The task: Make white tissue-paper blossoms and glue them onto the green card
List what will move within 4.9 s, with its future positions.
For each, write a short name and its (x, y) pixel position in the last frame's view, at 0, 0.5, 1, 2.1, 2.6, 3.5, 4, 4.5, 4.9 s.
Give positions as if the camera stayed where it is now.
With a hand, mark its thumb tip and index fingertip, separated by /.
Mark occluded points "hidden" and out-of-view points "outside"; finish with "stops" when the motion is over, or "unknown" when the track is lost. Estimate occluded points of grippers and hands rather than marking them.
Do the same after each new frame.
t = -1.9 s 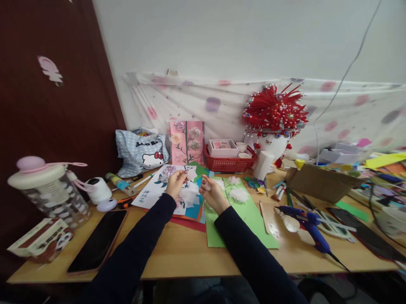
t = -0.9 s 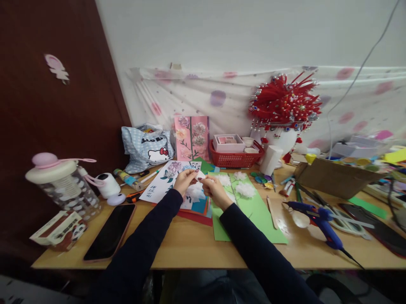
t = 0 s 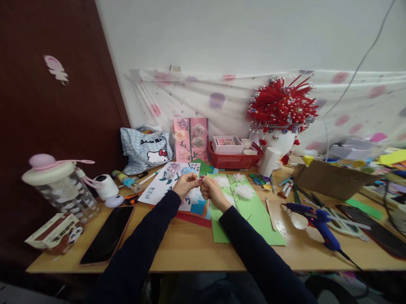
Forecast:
left hand: (203, 181)/(197, 182) (202, 185)/(194, 183) (199, 180)/(199, 179) (197, 181)/(200, 182) (197, 181)/(199, 181) (197, 180)/(196, 179) (198, 179)/(198, 179) (192, 176)/(191, 176) (180, 172)/(179, 173)

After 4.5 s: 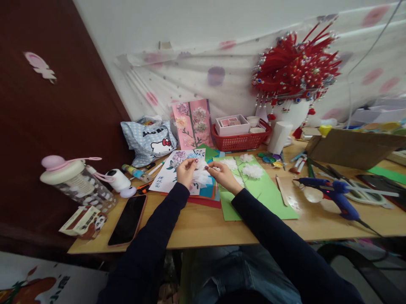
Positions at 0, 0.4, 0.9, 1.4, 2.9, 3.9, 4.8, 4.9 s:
left hand: (198, 161)/(197, 161) (185, 158)/(184, 159) (204, 164)/(203, 165) (203, 164)/(205, 163) (205, 165)/(205, 164) (207, 165)/(201, 169) stops

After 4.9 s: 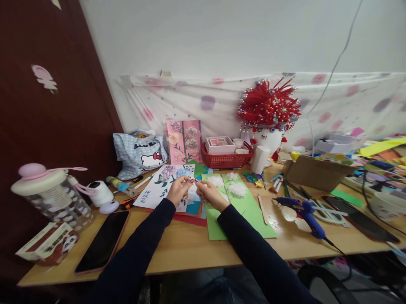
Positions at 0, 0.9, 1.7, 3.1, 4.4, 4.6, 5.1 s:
left hand: (193, 181)/(190, 183) (194, 181)/(190, 183) (194, 182)/(192, 191) (194, 182)/(191, 192) (191, 187)/(191, 189) (191, 187)/(191, 188) (192, 182)/(193, 182)
right hand: (195, 180)/(197, 186) (197, 180)/(201, 185) (196, 185)/(196, 192) (195, 186)/(196, 192) (195, 187)/(194, 192) (195, 189)/(194, 192) (199, 186)/(196, 187)

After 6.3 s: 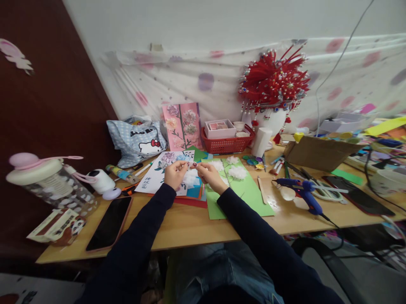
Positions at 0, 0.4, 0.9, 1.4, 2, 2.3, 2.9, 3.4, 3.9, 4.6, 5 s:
left hand: (187, 164)/(188, 165) (185, 163)/(185, 164) (176, 162)/(178, 164) unknown
right hand: (195, 165)/(193, 170) (196, 168)/(195, 169) (199, 170)/(196, 172) (200, 163)/(200, 168) (194, 170)/(194, 173) (196, 169)/(196, 171) (195, 165)/(196, 169) (193, 167)/(195, 172) (194, 166)/(196, 169) (194, 168)/(203, 175) (195, 170)/(198, 174)

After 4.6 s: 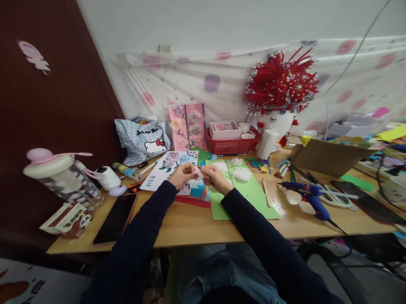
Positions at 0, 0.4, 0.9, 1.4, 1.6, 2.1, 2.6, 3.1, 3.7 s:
small white tissue-paper piece: (199, 172) (199, 172) (198, 170) (198, 170) (198, 170) (199, 171) (197, 167) (187, 167) (201, 171)
left hand: (199, 175)/(191, 173) (198, 175)/(191, 174) (199, 173)/(192, 171) (199, 174)/(192, 171) (199, 173)/(193, 170) (198, 172)/(196, 171) (193, 168)/(190, 166) (188, 166)/(186, 163) (200, 172)/(201, 172)
right hand: (199, 168)/(208, 175) (200, 170)/(202, 174) (201, 170)/(203, 173) (200, 170)/(202, 172) (200, 171)/(201, 172) (199, 170)/(201, 172) (203, 167)/(204, 170) (207, 159)/(203, 165) (211, 156)/(196, 162)

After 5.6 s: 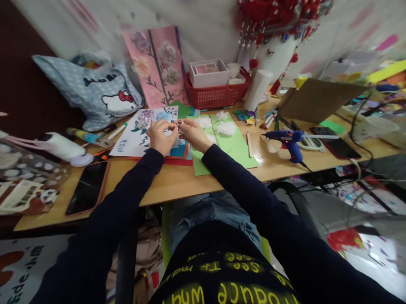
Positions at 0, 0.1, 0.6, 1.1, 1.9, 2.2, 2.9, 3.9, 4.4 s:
small white tissue-paper piece: (177, 125) (177, 126) (179, 126) (180, 125) (175, 127) (175, 121) (179, 127) (187, 118) (195, 118)
left hand: (175, 129)/(176, 130) (174, 128)/(175, 131) (175, 130)/(177, 132) (178, 127)/(176, 134) (171, 123)/(167, 134) (157, 118)/(152, 125) (176, 124)/(175, 131) (175, 125)/(174, 128) (172, 129)/(168, 135)

